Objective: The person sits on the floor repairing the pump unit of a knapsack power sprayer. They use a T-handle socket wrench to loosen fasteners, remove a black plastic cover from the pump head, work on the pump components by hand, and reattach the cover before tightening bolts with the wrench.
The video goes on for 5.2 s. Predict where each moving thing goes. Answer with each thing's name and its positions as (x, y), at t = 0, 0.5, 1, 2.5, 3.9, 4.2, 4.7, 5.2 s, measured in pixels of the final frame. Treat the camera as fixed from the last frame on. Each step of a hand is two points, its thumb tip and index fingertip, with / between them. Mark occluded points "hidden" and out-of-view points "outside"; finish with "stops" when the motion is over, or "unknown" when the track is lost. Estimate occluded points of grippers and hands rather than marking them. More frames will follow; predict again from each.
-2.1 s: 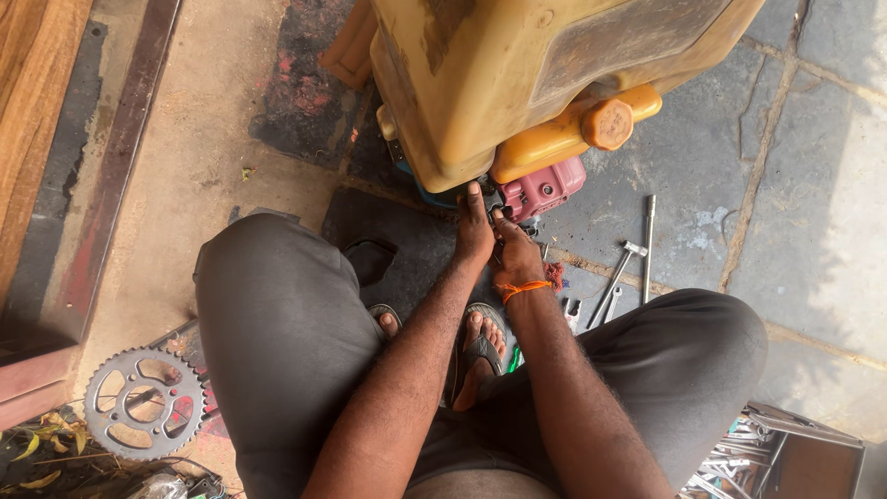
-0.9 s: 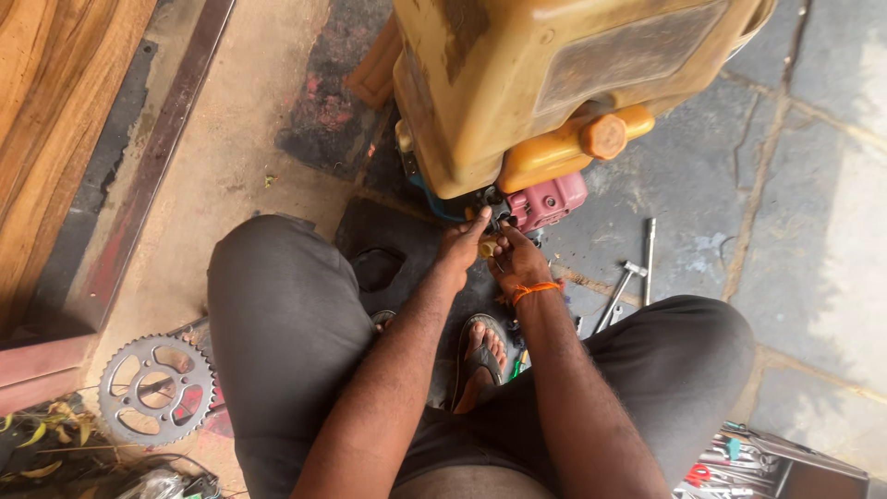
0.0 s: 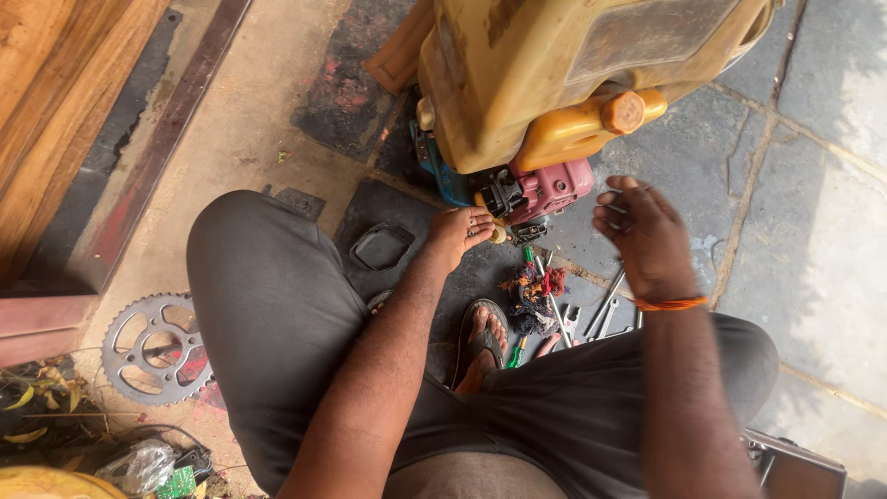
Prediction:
left hand: (475, 209)/(487, 209) (481, 203)/(484, 203) (487, 197)/(491, 195) (494, 199)/(489, 195) (490, 195)/(490, 208) (487, 195)/(486, 204) (490, 192)/(491, 204) (495, 195)/(493, 198)
right hand: (633, 188)/(614, 188) (597, 211)/(584, 212) (550, 228)/(560, 221) (543, 235)/(554, 230) stops

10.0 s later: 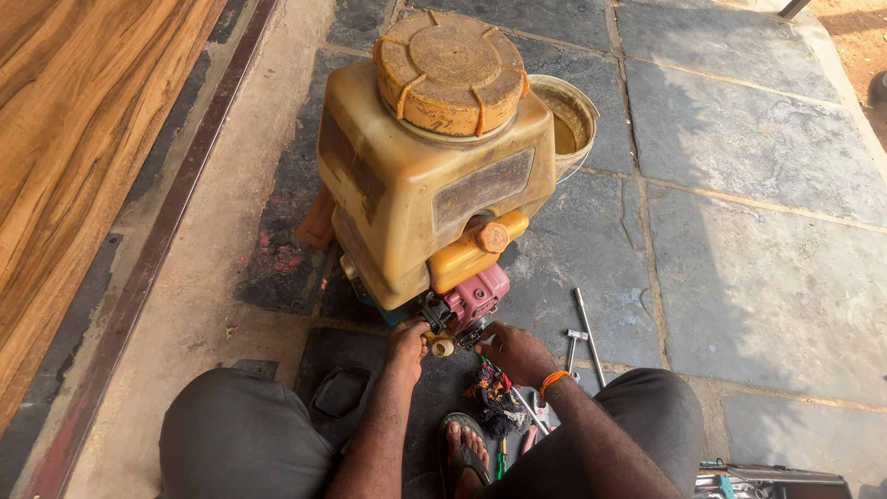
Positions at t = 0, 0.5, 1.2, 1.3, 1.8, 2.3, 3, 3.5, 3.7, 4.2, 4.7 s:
left hand: (428, 315)/(427, 316) (426, 318)/(427, 322) (428, 316)/(427, 320) (427, 316)/(426, 319) (430, 314)/(427, 318) (427, 313)/(428, 320) (423, 316)/(423, 320) (412, 332)/(417, 327) (404, 324)/(408, 320) (417, 315)/(414, 308) (413, 310)/(415, 305)

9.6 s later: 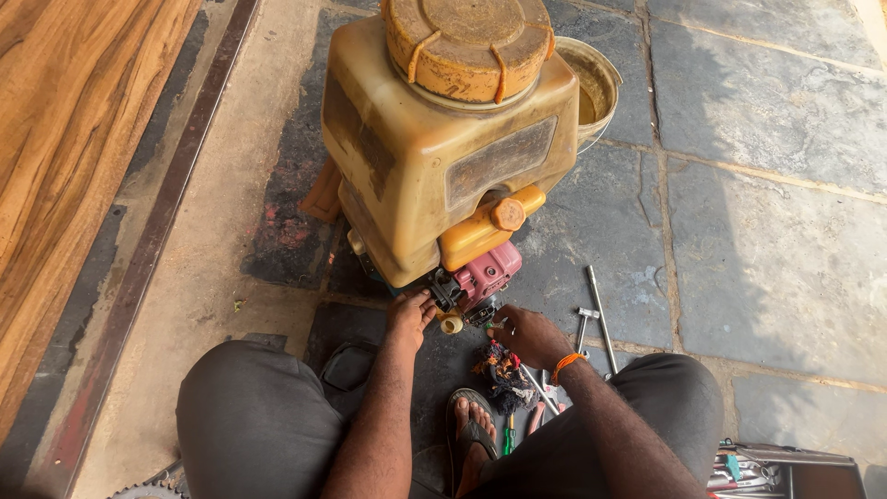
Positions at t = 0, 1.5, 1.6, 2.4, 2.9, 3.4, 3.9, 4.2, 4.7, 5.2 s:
steel T-handle socket wrench: (541, 391) (541, 391) (541, 391) (541, 391) (541, 391) (541, 391) hidden hidden hidden (730, 339)
left hand: (428, 285)/(428, 283) (422, 283)/(431, 292) (424, 282)/(431, 289) (424, 282)/(430, 287) (425, 284)/(427, 285) (422, 286)/(424, 282) (415, 291)/(417, 294) (435, 350)/(435, 362) (499, 429)/(475, 401) (416, 362)/(404, 340)
right hand: (490, 332)/(499, 322) (490, 331)/(499, 324) (489, 332)/(500, 325) (489, 332)/(499, 324) (489, 333)/(499, 324) (512, 317)/(518, 300) (605, 382)/(584, 366) (544, 396)/(545, 380) (555, 404)/(556, 391) (708, 330)/(698, 323)

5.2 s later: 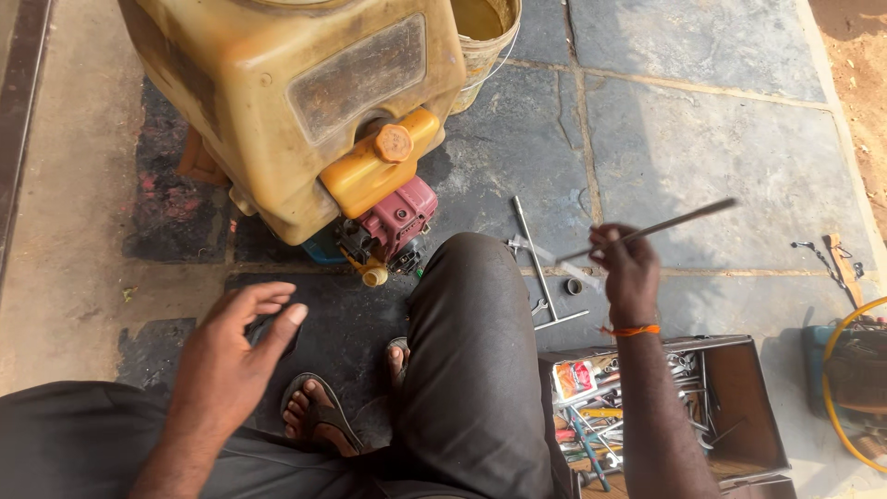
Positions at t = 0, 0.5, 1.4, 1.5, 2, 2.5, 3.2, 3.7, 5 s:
steel T-handle socket wrench: (631, 236) (458, 217) (291, 308) (291, 304) (290, 301) (288, 302) (290, 298) (293, 297) (282, 299)
left hand: (304, 311)/(291, 291) (151, 294)/(152, 286) (260, 362)/(253, 367) (256, 356)/(254, 360) (255, 344)/(256, 348) (251, 343)/(251, 343) (267, 333)/(256, 328) (269, 335)/(264, 336) (260, 317)/(255, 314)
right hand: (613, 231)/(605, 227) (438, 220)/(430, 219) (273, 315)/(265, 317) (273, 311)/(267, 311) (277, 296)/(274, 298) (275, 282)/(281, 293) (289, 275)/(285, 279) (298, 279)/(289, 273) (284, 278)/(286, 280)

